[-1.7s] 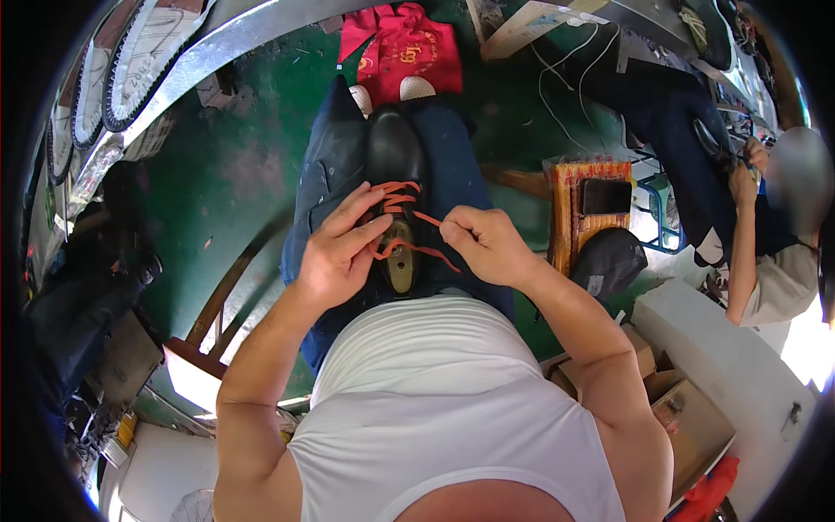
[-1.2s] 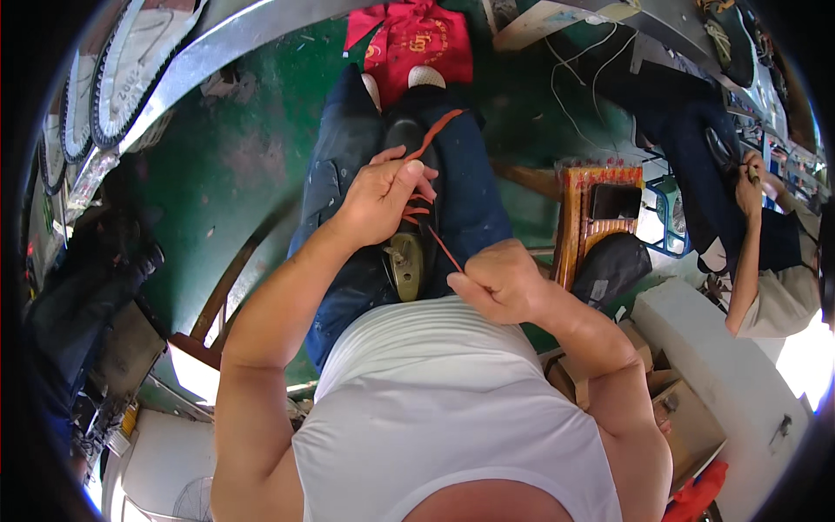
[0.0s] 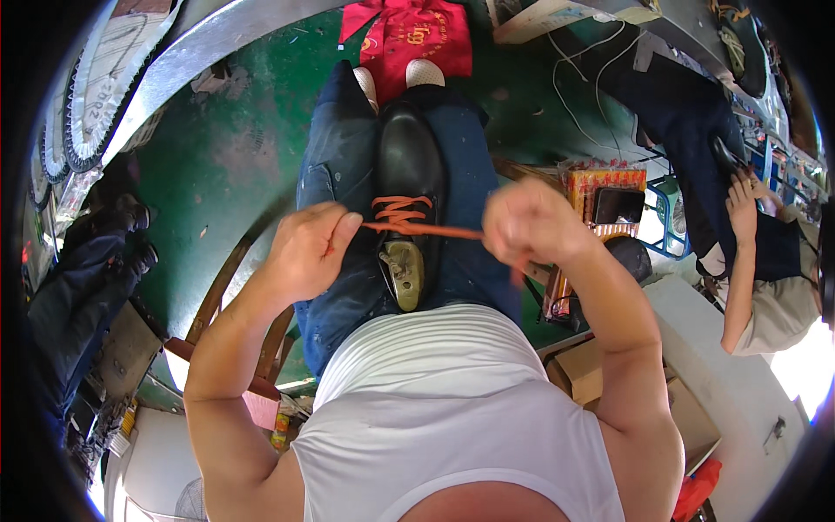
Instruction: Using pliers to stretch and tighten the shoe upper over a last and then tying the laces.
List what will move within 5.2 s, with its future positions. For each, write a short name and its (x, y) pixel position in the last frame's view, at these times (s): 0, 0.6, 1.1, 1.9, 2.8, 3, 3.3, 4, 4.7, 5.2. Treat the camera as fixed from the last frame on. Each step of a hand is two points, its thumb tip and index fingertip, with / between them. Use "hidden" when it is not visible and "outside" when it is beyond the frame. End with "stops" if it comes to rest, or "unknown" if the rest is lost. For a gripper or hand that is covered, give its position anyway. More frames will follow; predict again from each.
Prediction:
black shoe with orange laces and rope loop: hidden hidden hidden hidden (44, 320) (146, 256) (391, 209) (392, 256) (366, 253) (370, 256)
lasting pliers with yellow handles: hidden hidden hidden outside outside outside outside outside outside (433, 238)
left hand: (358, 221)/(338, 233) (402, 234)/(411, 211) (403, 219)/(411, 213) (113, 183)/(86, 169) (100, 369)/(66, 290) (213, 353)/(152, 259) (401, 280)/(356, 205) (390, 207)/(365, 133) (356, 212)/(335, 149) (346, 206)/(339, 156)
right hand: (503, 231)/(501, 250) (400, 237)/(408, 248) (424, 227)/(424, 242) (410, 278)/(444, 188) unknown

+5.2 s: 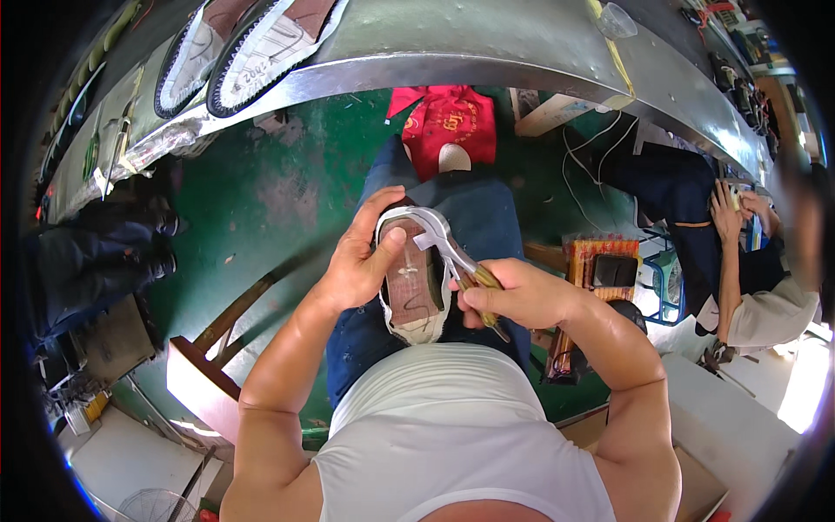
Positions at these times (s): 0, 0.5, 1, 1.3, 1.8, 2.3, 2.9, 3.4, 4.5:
black shoe with orange laces and rope loop: (414, 271) (413, 281) (416, 280) (418, 272) (442, 274) (468, 270) (470, 265) (459, 251) (471, 258)
lasting pliers with yellow handles: (463, 268) (460, 283) (453, 250) (468, 248) (500, 268) (493, 297) (491, 286) (467, 288) (495, 223)
left hand: (400, 230)/(399, 194) (396, 244)/(403, 209) (403, 246)/(402, 196) (391, 277)/(379, 217) (416, 295)/(431, 249) (451, 311)/(432, 248) (452, 306)/(431, 244) (414, 232)/(433, 233) (461, 264)/(470, 227)
right hand: (463, 296)/(456, 301) (468, 304)/(476, 287) (456, 279)/(465, 266) (438, 297)/(462, 267) (491, 298)/(490, 284) (514, 317)/(512, 283) (514, 306)/(510, 291) (470, 317)/(477, 306) (501, 233)/(506, 239)

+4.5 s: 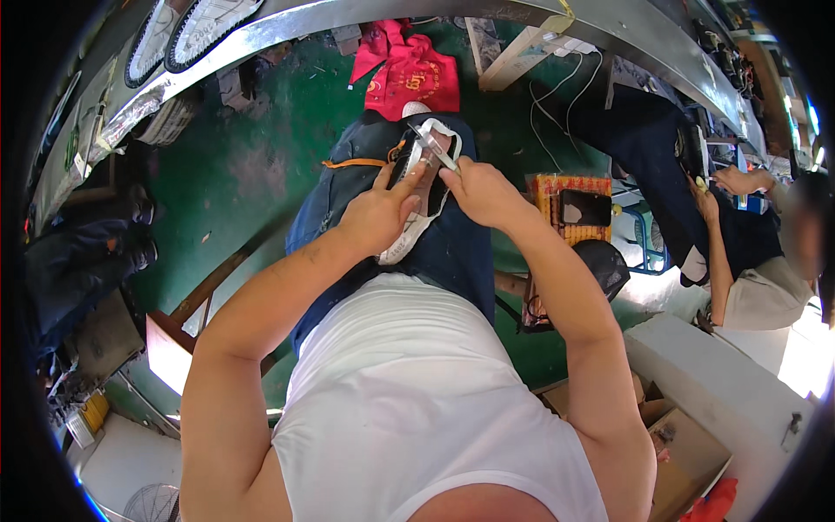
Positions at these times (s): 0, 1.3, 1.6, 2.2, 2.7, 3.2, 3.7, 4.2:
black shoe with orange laces and rope loop: (419, 191) (395, 166) (375, 183) (420, 198) (424, 200) (423, 201) (417, 196) (421, 194)
lasting pliers with yellow handles: (444, 157) (492, 215) (494, 218) (471, 231) (459, 217) (459, 231) (455, 204) (458, 193)
left hand: (411, 200)/(419, 163) (363, 176)/(334, 118) (385, 109)/(373, 83) (415, 211)/(392, 163) (407, 210)/(399, 214) (416, 208)/(402, 164) (408, 201)/(384, 162) (408, 201)/(391, 159)
right hand: (446, 162)/(457, 172) (494, 222)/(478, 229) (489, 235)/(479, 233) (468, 253)/(472, 258) (469, 244)/(480, 236) (460, 246)/(462, 222) (464, 223)/(467, 207) (478, 214)/(475, 199)

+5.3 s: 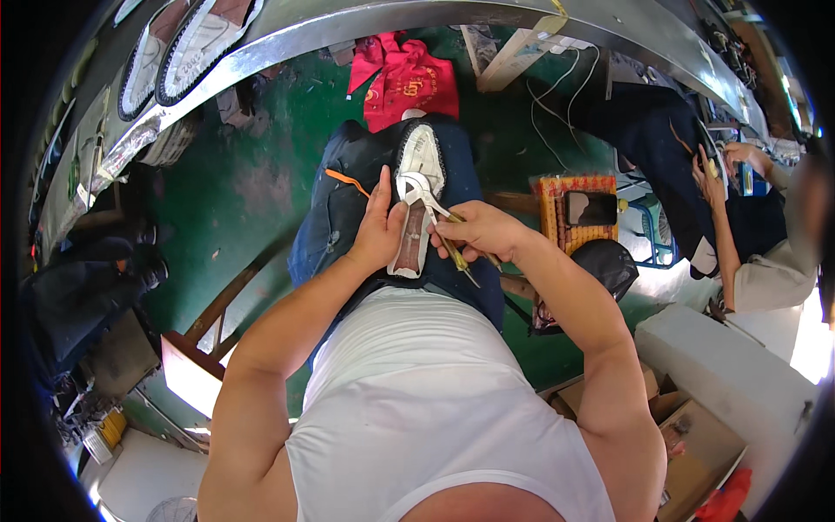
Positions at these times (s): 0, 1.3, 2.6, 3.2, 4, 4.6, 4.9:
black shoe with orange laces and rope loop: (416, 198) (413, 196) (419, 204) (399, 195) (395, 198) (403, 203) (397, 198)
lasting pliers with yellow handles: (444, 224) (442, 196) (441, 203) (504, 140) (539, 6) stops
left hand: (402, 206)/(382, 168) (400, 207)/(383, 167) (410, 224)/(371, 178) (384, 151)/(404, 165) (354, 163)/(392, 171) (380, 217)/(380, 225) (323, 218)/(324, 235)
right hand: (435, 229)/(436, 240) (442, 219)/(453, 227) (447, 217)/(463, 213) (502, 152)/(506, 162) (416, 227)/(424, 217) (451, 227)/(463, 229) (492, 197)/(502, 203)

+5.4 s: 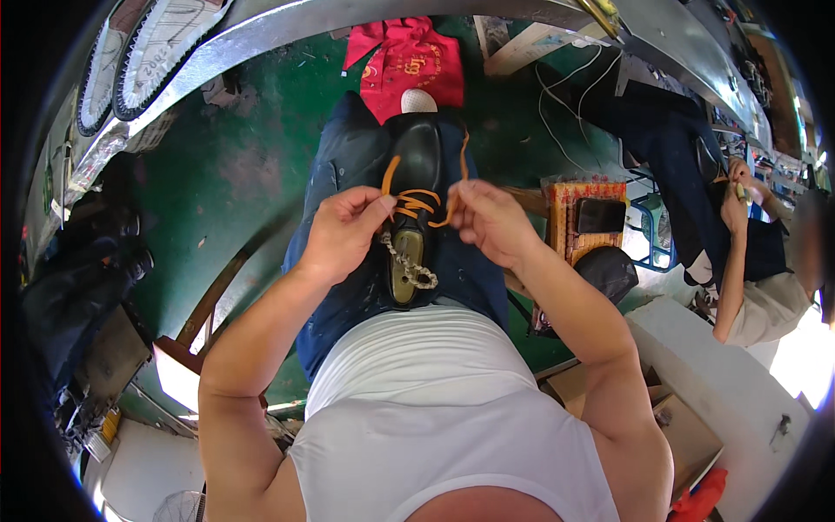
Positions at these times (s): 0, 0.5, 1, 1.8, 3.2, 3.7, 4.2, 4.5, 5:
black shoe with orange laces and rope loop: (412, 209) (414, 196) (416, 200) (419, 195) (461, 239) hidden outside outside outside
left hand: (395, 201)/(400, 210) (416, 222)/(423, 217) (414, 207)/(417, 203) (420, 213)/(427, 215) (305, 271)/(307, 268) (189, 56)/(194, 46) unknown
right hand: (454, 194)/(444, 210) (438, 166)/(422, 163) (433, 207)/(425, 204) (437, 221)/(443, 197) (503, 271)/(471, 216) unknown

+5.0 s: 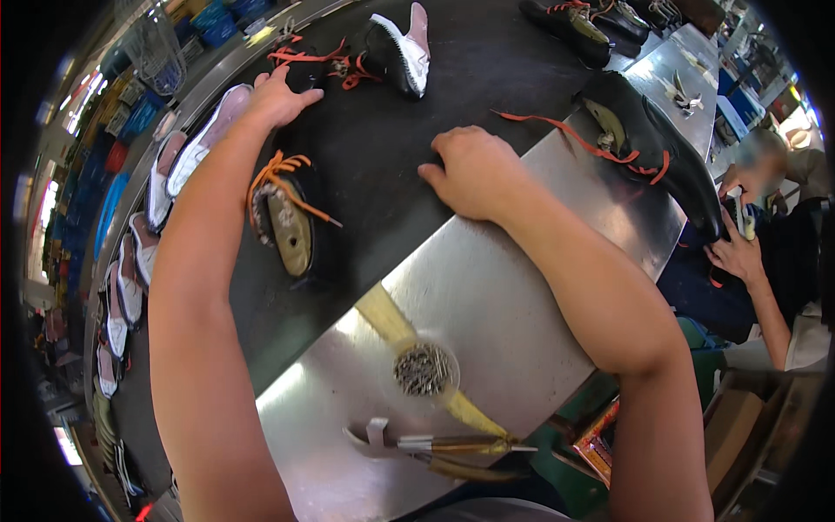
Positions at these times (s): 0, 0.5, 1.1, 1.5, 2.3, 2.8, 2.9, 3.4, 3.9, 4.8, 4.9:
black shoe with white underside and red laces: (300, 68) (276, 79) (244, 103) stops
black shoe with loose pink insole: (398, 52) (398, 52) (398, 52) (398, 52) (342, 61) (266, 31) (140, 127) (174, 495) (171, 503) stops
black shoe with white and pink underside: (129, 278) (129, 278) (129, 278) (129, 278) (129, 278) (129, 278) (129, 278) (129, 278) (129, 278) (151, 250) (151, 247)
left hand: (307, 89)/(280, 59) (259, 102)/(265, 107) (212, 199)/(193, 192) (299, 87)/(286, 84) (311, 92)/(277, 93) (218, 43)/(229, 76) (99, 162)/(132, 176) (191, 519)/outside (147, 360)/(129, 352) (135, 286)/(129, 295) (143, 281)/(131, 293)
right hand: (428, 167)/(446, 156) (435, 169)/(452, 156) (445, 118)/(441, 100) (425, 151)/(411, 153) (412, 147)/(404, 136) (488, 111)/(478, 103) (487, 102)/(478, 94) (512, 169)/(493, 130) (440, 448)/(420, 427) (439, 475)/(431, 461) (438, 478)/(430, 463)

